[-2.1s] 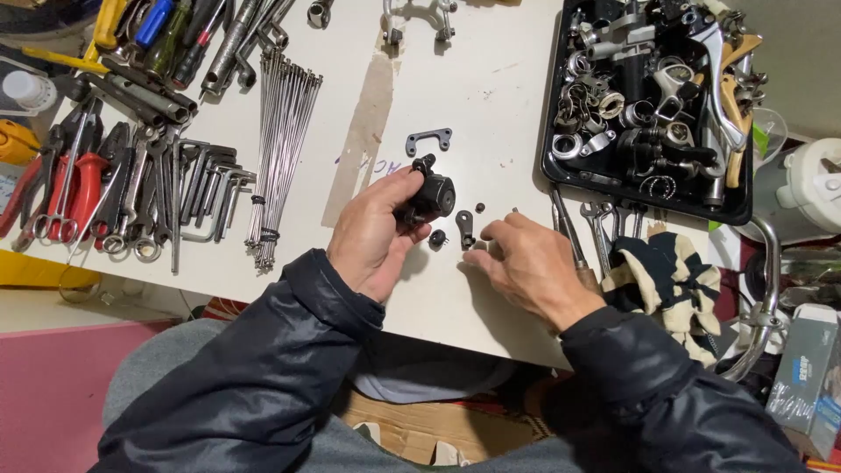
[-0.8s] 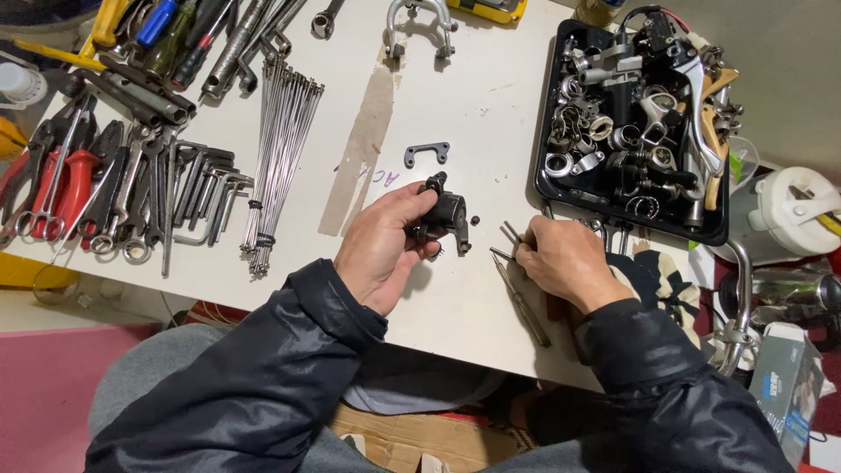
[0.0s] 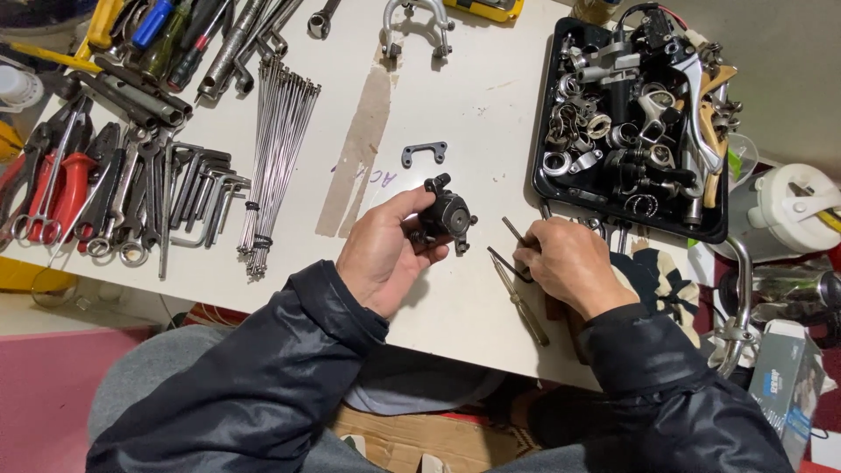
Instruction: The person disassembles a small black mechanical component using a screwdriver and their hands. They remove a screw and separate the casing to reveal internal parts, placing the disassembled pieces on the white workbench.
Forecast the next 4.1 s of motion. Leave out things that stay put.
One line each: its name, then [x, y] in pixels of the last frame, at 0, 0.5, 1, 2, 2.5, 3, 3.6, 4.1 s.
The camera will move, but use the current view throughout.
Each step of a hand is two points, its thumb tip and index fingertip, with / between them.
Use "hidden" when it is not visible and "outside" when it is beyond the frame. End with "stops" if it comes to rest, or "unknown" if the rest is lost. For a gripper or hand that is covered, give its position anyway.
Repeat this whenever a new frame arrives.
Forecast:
black brake caliper housing: [440, 214] [444, 213] [446, 213] [464, 211] [468, 217] [464, 234] [465, 270] [464, 237]
silver hex key: [515, 233] [516, 215] [518, 222] [502, 253] [514, 249] [502, 246] [516, 284] [522, 297]
round black screw cap: [457, 219] [460, 215] [464, 215] [492, 220] [493, 224] [484, 245] [479, 271] hidden
left hand: [431, 197]/[441, 197] [431, 195]/[448, 191] [441, 194]/[450, 187] [483, 225]/[455, 172] [484, 215]/[466, 185] [471, 193]/[469, 217] [482, 216]/[486, 250] [497, 228]/[479, 222]
right hand: [527, 255]/[530, 248] [531, 236]/[515, 231] [530, 225]/[525, 200] [509, 235]/[497, 245] [524, 231]/[511, 252] [514, 241]/[502, 271] [519, 287]/[515, 288] [522, 259]/[502, 277]

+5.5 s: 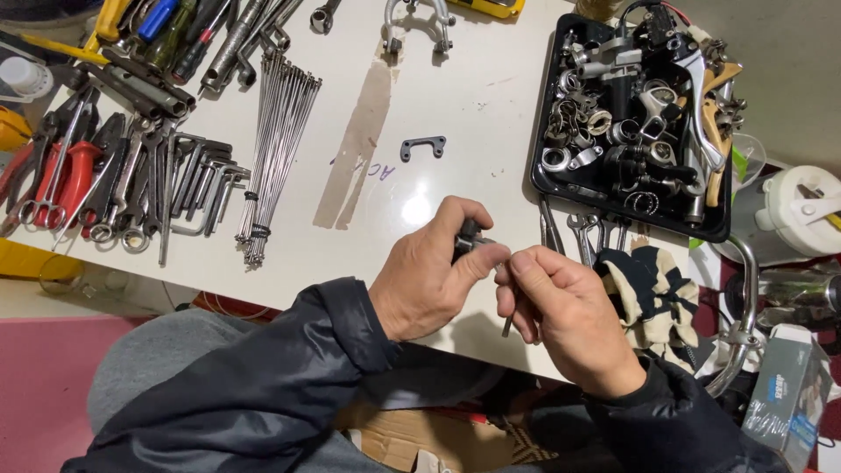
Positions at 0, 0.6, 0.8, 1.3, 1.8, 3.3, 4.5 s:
black brake caliper housing: [467, 240] [481, 253] [481, 251] [457, 279] [462, 233] [460, 246] [457, 246]
silver hex key: [510, 300] [521, 309] [528, 312] [492, 285] [512, 300] [505, 260] [507, 257]
round black screw cap: hidden hidden hidden [477, 279] hidden [481, 257] [482, 252]
left hand: [503, 248]/[484, 224] [513, 271]/[497, 240] [511, 265]/[495, 239] [493, 228]/[485, 287] [497, 238]/[487, 229] [484, 222]/[482, 231] [487, 233]/[485, 228]
right hand: [517, 254]/[500, 284] [519, 254]/[495, 277] [522, 254]/[499, 278] [492, 293]/[499, 272] [516, 258]/[499, 287] [516, 263]/[500, 272] [518, 260]/[506, 266]

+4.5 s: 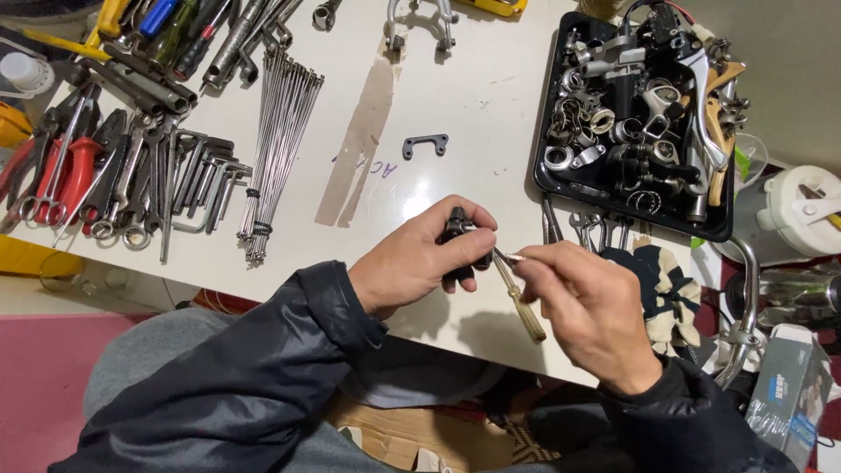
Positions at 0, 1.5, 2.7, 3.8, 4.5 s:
black brake caliper housing: [463, 246] [479, 251] [485, 262] [481, 251] [469, 257]
silver hex key: [513, 258] [519, 302] [527, 306] [520, 294] [511, 263]
round black screw cap: [488, 252] [505, 256] [511, 269] [505, 260] [493, 258]
left hand: [493, 233]/[490, 228] [508, 263]/[510, 241] [502, 273]/[517, 247] [505, 267]/[505, 241] [493, 225]/[489, 233]

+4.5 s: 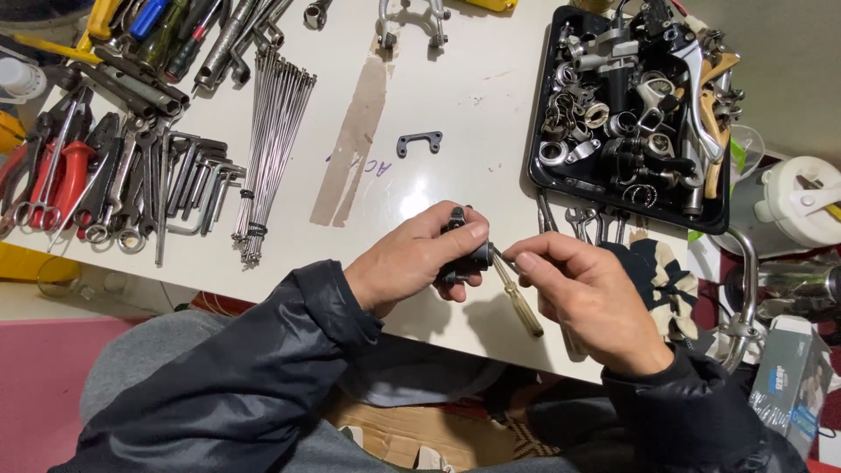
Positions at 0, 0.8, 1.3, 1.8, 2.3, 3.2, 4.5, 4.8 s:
black brake caliper housing: [465, 255] [465, 253] [465, 252] [462, 252] [448, 255] [422, 185] [491, 173] [503, 204]
left hand: [488, 222]/[485, 231] [489, 231]/[487, 230] [491, 231]/[486, 232] [489, 230]/[487, 232] [483, 247]/[475, 244] [433, 204]/[423, 186] [502, 106]/[510, 152] [513, 136]/[522, 176]
right hand: [531, 259]/[510, 256] [494, 259]/[491, 237] [490, 264]/[482, 239] [498, 265]/[488, 253] [513, 256]/[494, 251] [549, 224]/[530, 209] [528, 224]/[524, 201] [514, 229]/[528, 182]

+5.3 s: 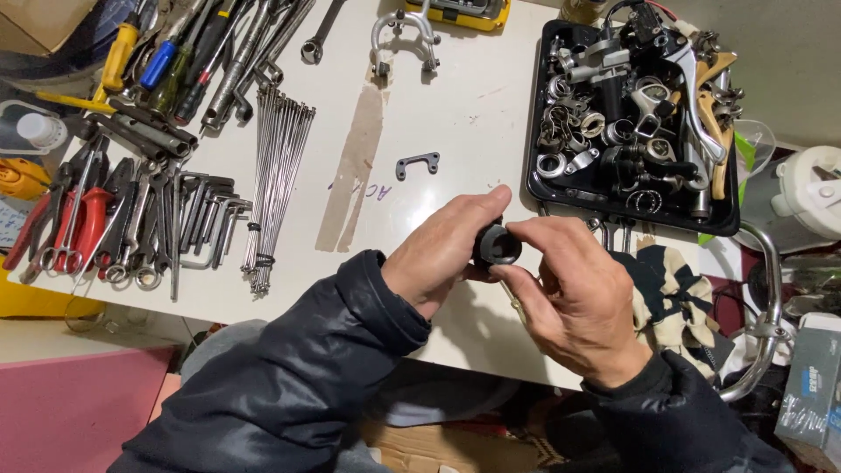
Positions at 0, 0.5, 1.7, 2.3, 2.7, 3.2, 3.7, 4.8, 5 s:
black brake caliper housing: [494, 246] [500, 232] [512, 218] [500, 243] [503, 240] [505, 233] [508, 235] [530, 222] [539, 219]
left hand: [506, 184]/[503, 227] [502, 206]/[501, 198] [484, 197]/[527, 210] [480, 218]/[508, 224] [482, 219]/[501, 226] [487, 212]/[505, 225] [493, 217]/[505, 232] [484, 223]/[501, 216] [476, 215]/[495, 213]
right hand: [497, 263]/[510, 228] [500, 247]/[512, 216] [524, 244]/[534, 199] [503, 262]/[508, 209] [500, 262]/[520, 207] [501, 258]/[508, 240] [529, 242]/[526, 246] [541, 234]/[534, 222] [552, 225]/[544, 216]

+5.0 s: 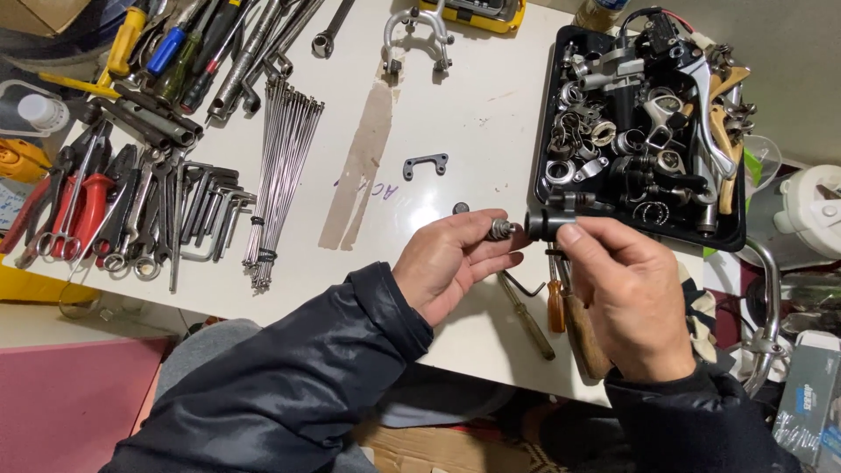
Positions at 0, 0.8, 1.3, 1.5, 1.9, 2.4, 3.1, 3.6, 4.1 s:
black brake caliper housing: [551, 226] [544, 234] [547, 235] [541, 233] [536, 233] [530, 232] [503, 205] [465, 198] [464, 198]
small silver piston shaft: [501, 230] [482, 218] [442, 196] [433, 198] [430, 201] [432, 200] hidden hidden hidden
left hand: [486, 219]/[505, 217] [472, 196]/[492, 212] [432, 173]/[445, 191] [427, 174]/[433, 191] [426, 177]/[430, 197] [425, 178]/[426, 180] [453, 182]/[457, 180] [457, 164]/[476, 171] [459, 157]/[481, 172]
right hand: [565, 233]/[556, 224] [572, 238]/[566, 245] [578, 242]/[564, 248] [574, 241]/[559, 248] [565, 238]/[558, 250] [559, 238]/[553, 245] [518, 213]/[506, 213] [465, 215]/[466, 208] [457, 215]/[470, 195]

